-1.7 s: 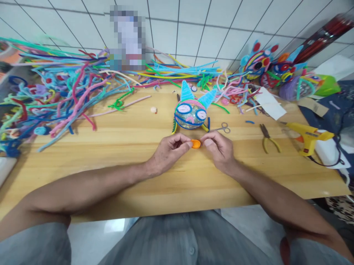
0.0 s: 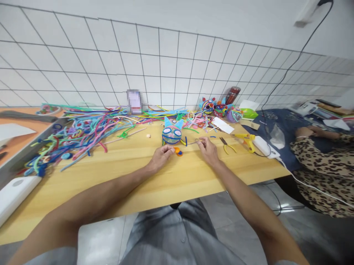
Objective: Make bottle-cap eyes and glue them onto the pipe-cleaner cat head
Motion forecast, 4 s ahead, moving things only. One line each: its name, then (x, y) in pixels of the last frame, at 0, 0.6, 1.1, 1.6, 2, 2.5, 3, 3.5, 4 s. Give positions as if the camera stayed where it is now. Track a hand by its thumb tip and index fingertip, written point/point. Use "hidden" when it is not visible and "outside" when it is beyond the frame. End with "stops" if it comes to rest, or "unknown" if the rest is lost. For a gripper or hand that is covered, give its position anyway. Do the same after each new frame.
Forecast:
orange pipe-cleaner disc: (177, 150) (173, 147) (176, 148) (179, 135) (173, 112) (175, 115) stops
left hand: (177, 149)/(173, 152) (172, 146)/(170, 151) (175, 147)/(174, 152) (178, 131)/(177, 139) (171, 108)/(172, 116) (172, 114)/(174, 119) (171, 116)/(173, 120) (171, 112)/(172, 117) (172, 113)/(172, 120)
right hand: (198, 141)/(199, 140) (177, 146)/(178, 149) (177, 150)/(180, 154) (180, 138)/(182, 142) (174, 111)/(177, 116) (176, 114)/(178, 119) stops

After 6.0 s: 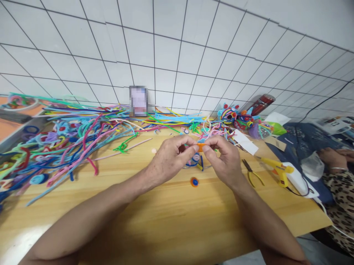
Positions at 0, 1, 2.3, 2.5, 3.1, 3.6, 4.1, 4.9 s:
left hand: (198, 147)/(196, 154) (200, 144)/(195, 149) (200, 145)/(202, 150) (200, 145)/(201, 151) stops
right hand: (204, 146)/(205, 151) (200, 147)/(202, 148) (202, 146)/(203, 144) (202, 146)/(203, 144) (203, 147)/(205, 145) (203, 148)/(206, 145) (203, 148)/(208, 145) (207, 153)/(210, 151)

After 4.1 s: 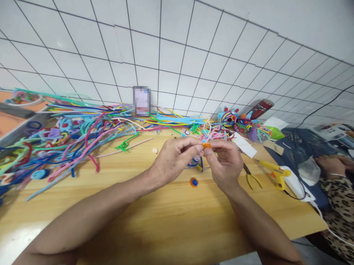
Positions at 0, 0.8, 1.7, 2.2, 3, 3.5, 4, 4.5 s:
orange pipe-cleaner disc: (207, 146) (208, 151) (191, 184) stops
left hand: (203, 147)/(204, 154) (202, 151)/(204, 153) (187, 185)/(189, 187) (186, 186)/(188, 190) stops
right hand: (205, 149)/(209, 146) (208, 153)/(212, 151) (194, 184)/(193, 182) (191, 189)/(189, 185) stops

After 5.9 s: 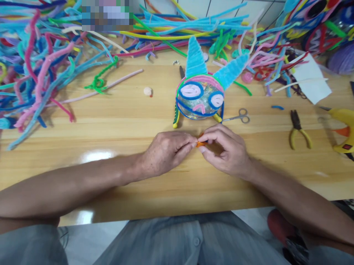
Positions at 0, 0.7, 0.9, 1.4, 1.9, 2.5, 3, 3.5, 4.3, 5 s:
orange pipe-cleaner disc: (201, 144) (201, 144) (201, 144) (201, 143) (200, 142) (200, 142) (200, 144) (200, 144) (196, 133) (200, 136)
left hand: (194, 144)/(196, 147) (194, 144)/(196, 147) (193, 144)/(196, 147) (194, 143)/(197, 147) (194, 141)/(197, 144) (194, 142)/(196, 145) (195, 142)/(197, 145) (195, 143)/(197, 146) (193, 131)/(190, 140) (198, 136)/(197, 140)
right hand: (201, 146)/(197, 143) (202, 146)/(197, 143) (201, 146)/(197, 144) (206, 142)/(206, 139) (208, 141)/(208, 144) (224, 126)/(233, 131) (246, 115)/(231, 128) (233, 118)/(226, 132) (218, 129)/(216, 128) (210, 138)/(208, 142)

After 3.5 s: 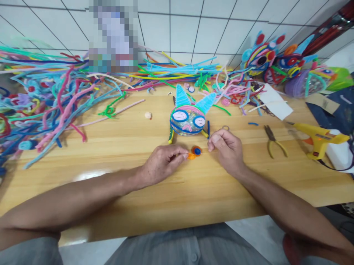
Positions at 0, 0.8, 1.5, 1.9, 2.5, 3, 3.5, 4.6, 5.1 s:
orange pipe-cleaner disc: (191, 156) (186, 147) (190, 150) (191, 149) (184, 141) hidden hidden hidden hidden
left hand: (187, 155)/(189, 158) (183, 146)/(182, 154) (188, 149)/(189, 153) (187, 147)/(191, 152) (180, 140)/(180, 148) unknown
right hand: (212, 135)/(211, 145) (203, 143)/(203, 143) (199, 151)/(198, 154) (202, 140)/(202, 151) (208, 140)/(205, 149) unknown

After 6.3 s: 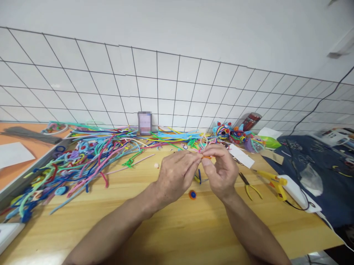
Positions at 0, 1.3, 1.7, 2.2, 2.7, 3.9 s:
orange pipe-cleaner disc: (207, 156) (202, 154) (202, 154) (198, 154) (200, 152) (222, 171)
left hand: (198, 160)/(205, 161) (198, 154)/(199, 160) (198, 154)/(198, 160) (200, 151)/(194, 160) (199, 148)/(192, 160) (237, 222)/(210, 222)
right hand: (203, 158)/(202, 156) (201, 157)/(204, 151) (200, 158)/(201, 153) (199, 156)/(198, 152) (202, 154)/(201, 151) (229, 168)/(226, 167)

